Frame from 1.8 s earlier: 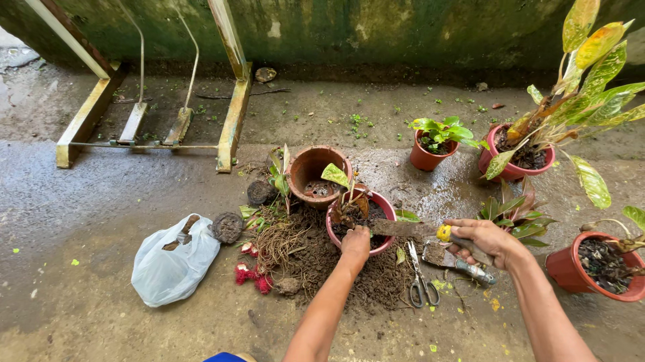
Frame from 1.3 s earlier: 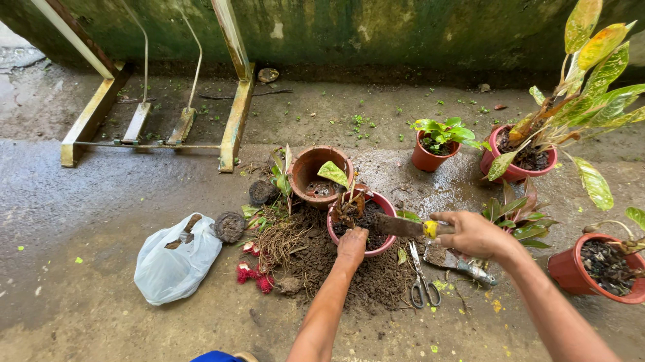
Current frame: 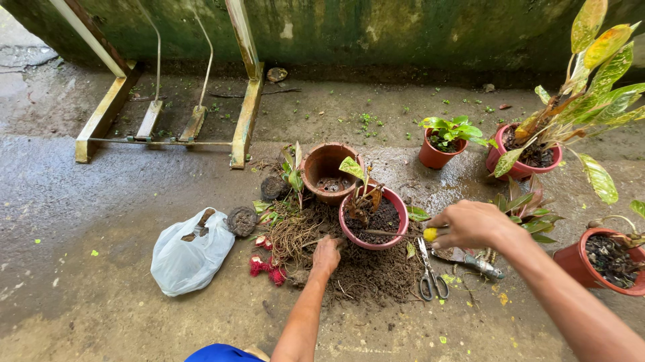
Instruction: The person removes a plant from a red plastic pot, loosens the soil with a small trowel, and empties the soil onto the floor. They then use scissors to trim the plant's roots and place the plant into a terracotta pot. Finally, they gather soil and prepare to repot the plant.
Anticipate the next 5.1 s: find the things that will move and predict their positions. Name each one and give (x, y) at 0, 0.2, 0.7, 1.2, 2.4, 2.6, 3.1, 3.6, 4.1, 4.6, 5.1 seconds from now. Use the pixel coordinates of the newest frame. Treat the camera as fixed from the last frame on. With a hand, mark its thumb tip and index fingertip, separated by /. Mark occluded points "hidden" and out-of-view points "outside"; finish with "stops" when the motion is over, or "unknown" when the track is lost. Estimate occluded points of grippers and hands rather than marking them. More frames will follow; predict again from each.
large knife with yellow-banded handle: (421, 234) (409, 241) (395, 256) (414, 247) (419, 234) (387, 247) (383, 254) (407, 236) (378, 253) (397, 246) (401, 238)
left hand: (337, 249)/(342, 240) (344, 237)/(344, 230) (359, 235)/(357, 231) (355, 231)/(353, 228) (332, 221)/(334, 208) (342, 220)/(339, 214) (343, 218)/(341, 211) (347, 218)/(345, 211) (346, 217)/(344, 213) (345, 214)/(343, 208) (345, 214)/(346, 205)
right hand: (436, 248)/(431, 228) (419, 256)/(417, 238) (409, 272)/(407, 261) (424, 262)/(424, 243) (432, 251)/(427, 228) (401, 261)/(394, 248) (393, 268)/(387, 254) (423, 244)/(420, 231) (396, 268)/(393, 253) (408, 259)/(402, 238) (417, 240)/(416, 241)

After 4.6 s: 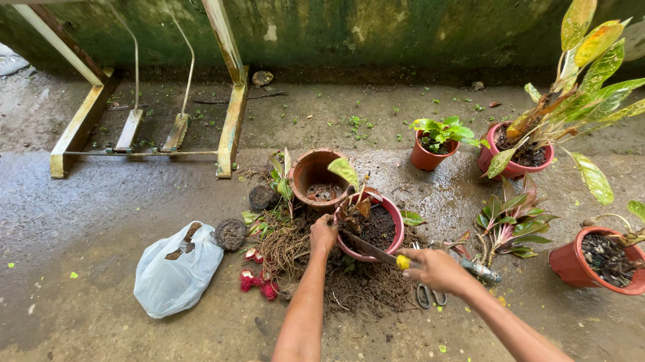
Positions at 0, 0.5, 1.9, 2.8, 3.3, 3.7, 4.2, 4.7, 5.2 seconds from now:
red ribbed plastic pot: (369, 227) (372, 230) (382, 220) stops
large knife with yellow-banded handle: (391, 259) (395, 253) (398, 258) (414, 242) (402, 254) (421, 259) (395, 242) (419, 258) (426, 248)
left hand: (336, 225)/(335, 218) (336, 225)/(337, 214) (347, 210)/(345, 200) (344, 220)/(340, 208) stops
right hand: (403, 274)/(396, 251) (412, 255)/(411, 255) (417, 267)/(402, 256) (438, 254)/(418, 237) (423, 268)/(424, 266) (445, 273)/(429, 260) (417, 247)/(425, 242) (442, 268)/(431, 257) (450, 261)/(433, 241)

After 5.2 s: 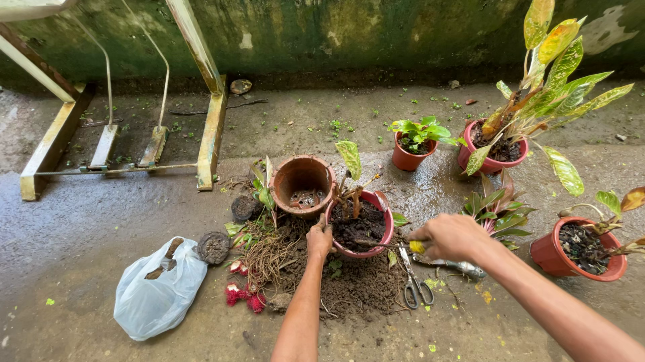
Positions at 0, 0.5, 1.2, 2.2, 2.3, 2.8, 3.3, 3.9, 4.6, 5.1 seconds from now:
large knife with yellow-banded handle: (405, 246) (380, 262) (398, 245) (370, 238) (375, 242) (402, 262) (400, 260) (397, 257) (379, 236) (391, 229)
left hand: (329, 227)/(322, 215) (327, 225)/(322, 212) (327, 225)/(318, 216) (343, 241)/(322, 229) (343, 242)/(322, 229) (342, 240)/(323, 228) (341, 241)/(322, 228) (339, 239)/(321, 227) (345, 241)/(319, 231) (358, 248)/(328, 238)
right hand: (428, 257)/(411, 239) (394, 269)/(386, 258) (415, 258)/(402, 239) (383, 245)/(388, 231) (377, 242)/(381, 241) (426, 269)/(412, 259) (380, 251)/(387, 250) (422, 264)/(405, 252) (396, 231)/(403, 227) (388, 252)/(397, 255)

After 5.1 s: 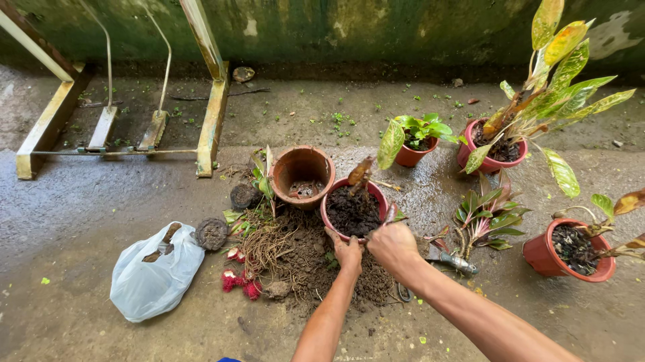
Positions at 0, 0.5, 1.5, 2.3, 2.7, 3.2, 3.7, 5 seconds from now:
large knife with yellow-banded handle: (388, 221) (391, 231) (373, 236) (404, 244) (389, 238) (380, 249) (385, 250) (407, 247)
left hand: (355, 239)/(325, 229) (350, 229)/(325, 222) (334, 228)/(316, 207) (334, 226)/(315, 207) (315, 217)/(318, 216) (333, 274)/(334, 252) (320, 243)/(319, 239) (365, 216)/(357, 202)
right hand: (384, 244)/(394, 247) (411, 231)/(407, 228) (394, 231)/(403, 237) (422, 247)/(433, 242) (402, 249)/(407, 242) (391, 260)/(401, 251) (398, 263)/(399, 264) (434, 279)/(436, 265)

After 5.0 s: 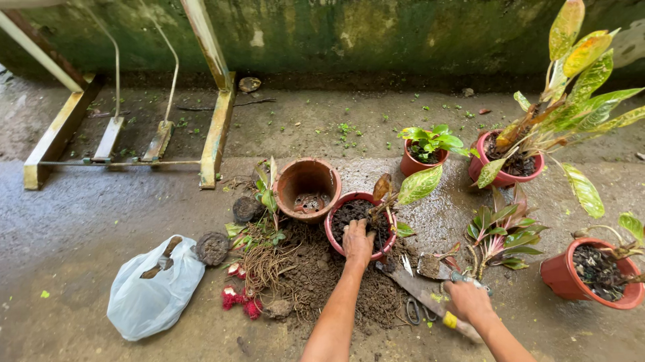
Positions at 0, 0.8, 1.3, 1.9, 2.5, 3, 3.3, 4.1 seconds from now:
red ribbed plastic pot: (361, 226) (355, 222) (389, 238) (378, 240) (385, 245) (431, 253) (405, 247) (371, 224)
plant with thick brown stem and one speckled leaf: (390, 198) (358, 192) (317, 215) (298, 234) stops
left hand: (373, 234)/(364, 219) (361, 226)/(355, 218) (359, 238)/(360, 239) (362, 244)/(360, 245) (387, 239)/(375, 237) (423, 241)/(422, 237) (369, 229)/(372, 231) (324, 238)/(333, 224)
right hand: (445, 303)/(448, 288) (381, 228)/(385, 226) (367, 234)/(377, 229) (399, 232)/(402, 227) (417, 235)/(409, 241) (478, 240)/(443, 243) (444, 207)/(430, 223) (363, 192)/(372, 183)

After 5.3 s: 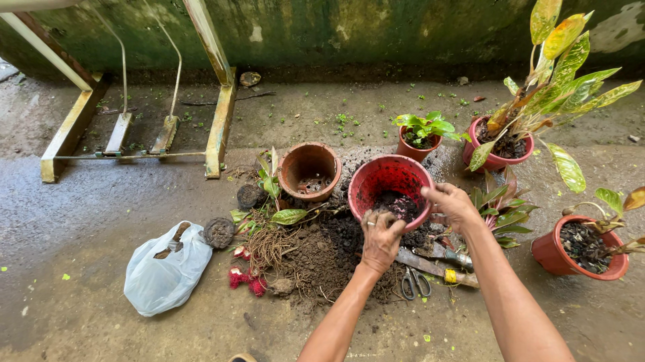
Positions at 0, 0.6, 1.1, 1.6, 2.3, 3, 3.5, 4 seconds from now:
red ribbed plastic pot: (391, 194) (377, 189) (345, 207) (348, 200) (355, 168) (336, 172) (340, 171) (334, 167)
large knife with yellow-banded handle: (437, 270) (437, 270) (437, 270) (437, 270) (437, 270) (418, 243) (434, 192) (428, 188)
left hand: (402, 227)/(402, 228) (337, 213)/(336, 213) (309, 223)/(321, 215) (309, 214)/(319, 208) (316, 185)/(322, 179) (300, 196)/(310, 184) (305, 193)/(310, 187) (302, 185)/(304, 182)
right hand: (427, 190)/(429, 189) (403, 201)/(408, 186) (363, 252)/(357, 245) (376, 239)/(367, 231) (438, 273)/(439, 264) (443, 266)/(441, 253) (468, 237)/(460, 222) (440, 219)/(442, 213)

